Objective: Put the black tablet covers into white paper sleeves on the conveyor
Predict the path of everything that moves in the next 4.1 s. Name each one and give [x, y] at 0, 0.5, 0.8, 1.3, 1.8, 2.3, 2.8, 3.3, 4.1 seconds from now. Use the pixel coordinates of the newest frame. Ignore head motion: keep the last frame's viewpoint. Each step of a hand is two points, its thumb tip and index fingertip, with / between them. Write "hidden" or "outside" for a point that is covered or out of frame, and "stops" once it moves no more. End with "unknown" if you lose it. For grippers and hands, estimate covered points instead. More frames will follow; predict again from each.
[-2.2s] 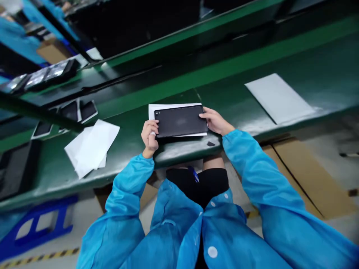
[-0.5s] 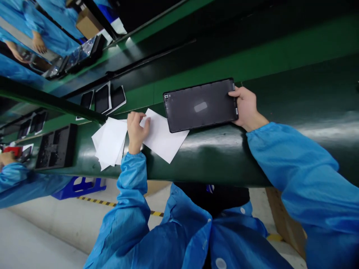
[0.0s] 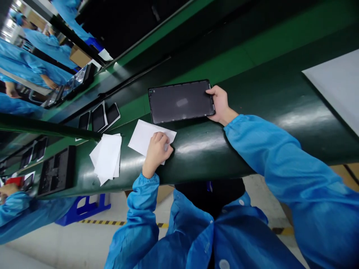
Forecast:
black tablet cover: [181, 102] [183, 100] [183, 101] [184, 100] [185, 101] [184, 101] [184, 104] [174, 120] [174, 127]
white paper sleeve: [148, 138] [145, 134] [145, 134] [145, 135] [143, 132] [142, 132] [140, 138] [135, 133] [153, 122]
left hand: [167, 146]/[169, 144] [165, 132]/[165, 133] [163, 132]/[165, 133] [161, 130]/[161, 131] [159, 125]/[157, 129] [156, 124]/[156, 129] [148, 121]/[150, 127] [146, 122]/[148, 127] [163, 121]/[163, 126]
right hand: [204, 88]/[197, 92] [205, 83]/[198, 90] [203, 83]/[197, 90] [206, 87]/[201, 89] [205, 85]/[200, 91] [204, 86]/[199, 90] [199, 95]/[197, 94] [184, 110]/[184, 109] [171, 132]/[173, 125]

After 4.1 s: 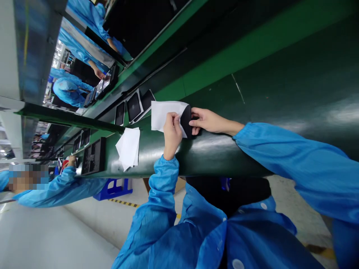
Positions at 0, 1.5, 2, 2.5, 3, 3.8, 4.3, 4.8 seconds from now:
white paper sleeve: [167, 117] [208, 114] [274, 104] outside stops
black tablet cover: [147, 100] [147, 100] [154, 98] [156, 95] [177, 104] [211, 85] [204, 90] [204, 89]
white paper sleeve: [147, 111] [147, 111] [164, 101] [165, 95] [160, 116] [181, 130] [180, 135] [179, 136]
left hand: [176, 115]/[177, 120] [184, 180]/[185, 171] [163, 107]/[162, 100] [163, 100]/[165, 95] [185, 112]/[192, 110] [183, 147]/[183, 144] [195, 145]/[198, 141] [194, 137]/[192, 143]
right hand: [184, 126]/[186, 119] [229, 102]/[235, 91] unknown

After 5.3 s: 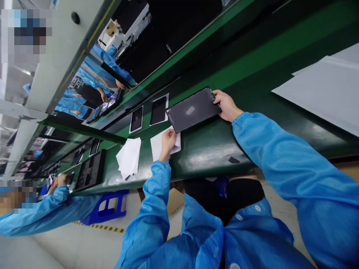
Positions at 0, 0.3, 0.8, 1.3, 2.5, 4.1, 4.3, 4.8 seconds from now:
black tablet cover: [192, 110] [193, 109] [189, 113] [179, 124] [180, 125] hidden hidden hidden
white paper sleeve: [162, 144] [161, 140] [159, 140] [156, 134] [168, 129] [199, 112] stops
left hand: [177, 131]/[176, 134] [176, 129]/[175, 127] [173, 131]/[172, 126] [171, 130]/[170, 125] [183, 129]/[183, 130] [171, 124]/[173, 123] [174, 127]/[174, 123] [175, 127]/[173, 122]
right hand: [212, 101]/[212, 97] [211, 98]/[215, 96] [210, 110]/[213, 101] [196, 120]/[197, 111] [181, 131]/[188, 120] [212, 93]/[219, 96] [221, 90]/[223, 95] [222, 82]/[211, 96]

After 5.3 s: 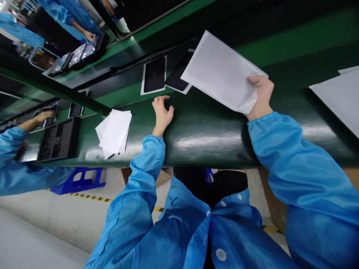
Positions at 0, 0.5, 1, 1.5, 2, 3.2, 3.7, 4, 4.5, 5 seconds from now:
white paper sleeve: [223, 74] [233, 60] [243, 50] outside outside stops
black tablet cover: [178, 75] [191, 70] [199, 65] [216, 92] [208, 139] [249, 156] [271, 167] [271, 169] [260, 165] [241, 169]
white paper sleeve: [186, 90] [198, 81] [198, 77] [227, 96] [227, 137] [204, 129] [176, 135] [183, 133] [183, 137] [177, 140]
left hand: [171, 103]/[168, 98] [187, 91]/[186, 82] [195, 83]/[192, 85] [205, 117]/[208, 114] [200, 169]/[207, 162] [199, 159]/[199, 161] [185, 150]/[186, 149] [191, 149]/[190, 151] [198, 149]/[192, 151] [196, 147]/[191, 151]
right hand: [244, 77]/[243, 78] [251, 73]/[253, 73] [279, 62]/[268, 69] outside unknown

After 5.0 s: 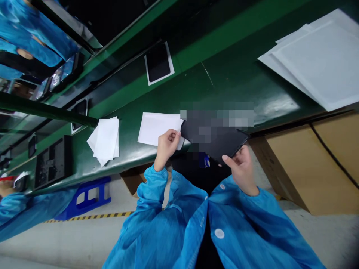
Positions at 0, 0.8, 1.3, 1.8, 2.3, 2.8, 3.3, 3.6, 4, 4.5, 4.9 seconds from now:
white paper sleeve: [160, 129] [183, 143] [235, 128] [271, 104] [339, 58] stops
black tablet cover: [158, 62] [158, 62] [158, 62] [165, 55] [162, 57] [161, 54] [160, 55] [160, 56] [160, 55] [157, 57] [165, 52]
white paper sleeve: [170, 61] [170, 61] [170, 61] [176, 51] [170, 52] [165, 46] [163, 46] [162, 47] [161, 47] [160, 50] [169, 46]
left hand: [181, 133]/[178, 138] [204, 159]/[201, 163] [167, 109]/[164, 104] [165, 78]/[163, 73] [171, 75]/[169, 74] [167, 78]/[173, 71] [169, 79]/[175, 71] [171, 79]/[177, 71] [171, 77]/[179, 71] [170, 77]/[179, 72] [173, 75]/[179, 71]
right hand: [221, 155]/[232, 148] [202, 158]/[205, 147] [247, 140]/[254, 135] unknown

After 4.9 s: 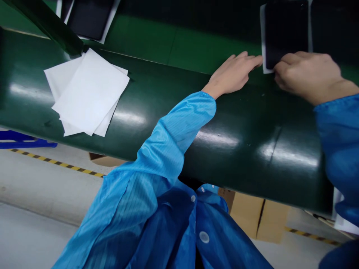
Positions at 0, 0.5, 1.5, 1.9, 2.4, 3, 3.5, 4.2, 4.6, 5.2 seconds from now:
black tablet cover: [287, 32] [290, 46] [238, 158] [261, 181] [271, 199] [272, 203] [284, 206] [274, 207] [254, 206] hidden
white paper sleeve: [310, 28] [268, 49] [257, 150] [283, 174] [290, 182] [232, 164] [262, 193] [247, 198] [219, 182] [202, 177]
left hand: [247, 73]/[257, 74] [244, 71]/[257, 73] [235, 105]/[238, 104] [230, 136]/[235, 125] [214, 151]/[225, 140] [177, 120]/[182, 119] [217, 180]/[228, 168] [210, 170]/[206, 171] [212, 169]/[214, 166] [209, 164]/[217, 160]
right hand: [274, 74]/[276, 75] [276, 79]/[272, 78] [241, 176]/[244, 177] [250, 192]/[266, 193] [253, 197]/[256, 194] [279, 219]/[277, 215] [285, 221]/[280, 213] [275, 221]/[274, 217] [256, 220]/[258, 215] unknown

